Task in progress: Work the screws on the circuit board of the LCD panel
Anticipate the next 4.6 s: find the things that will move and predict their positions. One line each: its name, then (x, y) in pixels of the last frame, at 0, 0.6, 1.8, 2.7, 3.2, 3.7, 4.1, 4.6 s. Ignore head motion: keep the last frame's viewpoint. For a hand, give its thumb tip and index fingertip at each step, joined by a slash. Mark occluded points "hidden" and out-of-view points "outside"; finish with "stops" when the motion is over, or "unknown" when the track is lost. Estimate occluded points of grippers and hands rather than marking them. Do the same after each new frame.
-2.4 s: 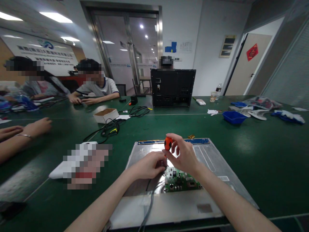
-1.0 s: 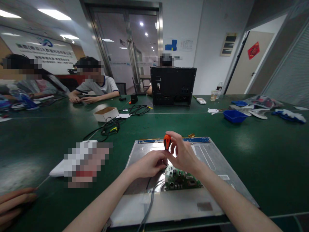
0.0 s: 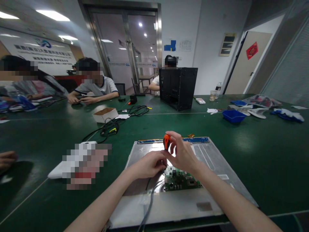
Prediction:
orange and black screwdriver: (167, 146) (170, 144) (172, 140) (178, 147) (176, 149) stops
left hand: (162, 167)/(166, 168) (161, 168)/(165, 168) (151, 158)/(153, 161) (162, 185)/(165, 188) (162, 188)/(167, 191) (162, 186)/(167, 188) (161, 186)/(168, 192) (162, 188)/(168, 193)
right hand: (164, 150)/(166, 134) (166, 147)/(171, 131) (169, 143)/(173, 128) (174, 149)/(181, 134) (171, 152)/(178, 137) (172, 152)/(179, 136) (171, 153)/(177, 137) (170, 154)/(176, 138)

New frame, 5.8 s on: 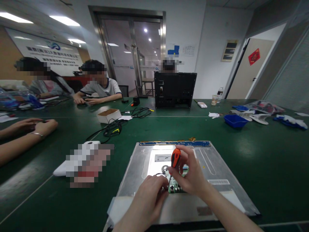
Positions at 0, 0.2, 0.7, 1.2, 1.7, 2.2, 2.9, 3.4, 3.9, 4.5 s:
orange and black screwdriver: (174, 161) (175, 161) (174, 162) (173, 164) (170, 166) (172, 164) stops
right hand: (170, 166)/(175, 148) (170, 167)/(175, 149) (170, 167)/(174, 149) (169, 170)/(174, 150) (168, 172)/(168, 151) (172, 172)/(171, 150) (171, 172)/(172, 151) (172, 173)/(171, 151) (169, 172)/(171, 152) (169, 172)/(172, 152)

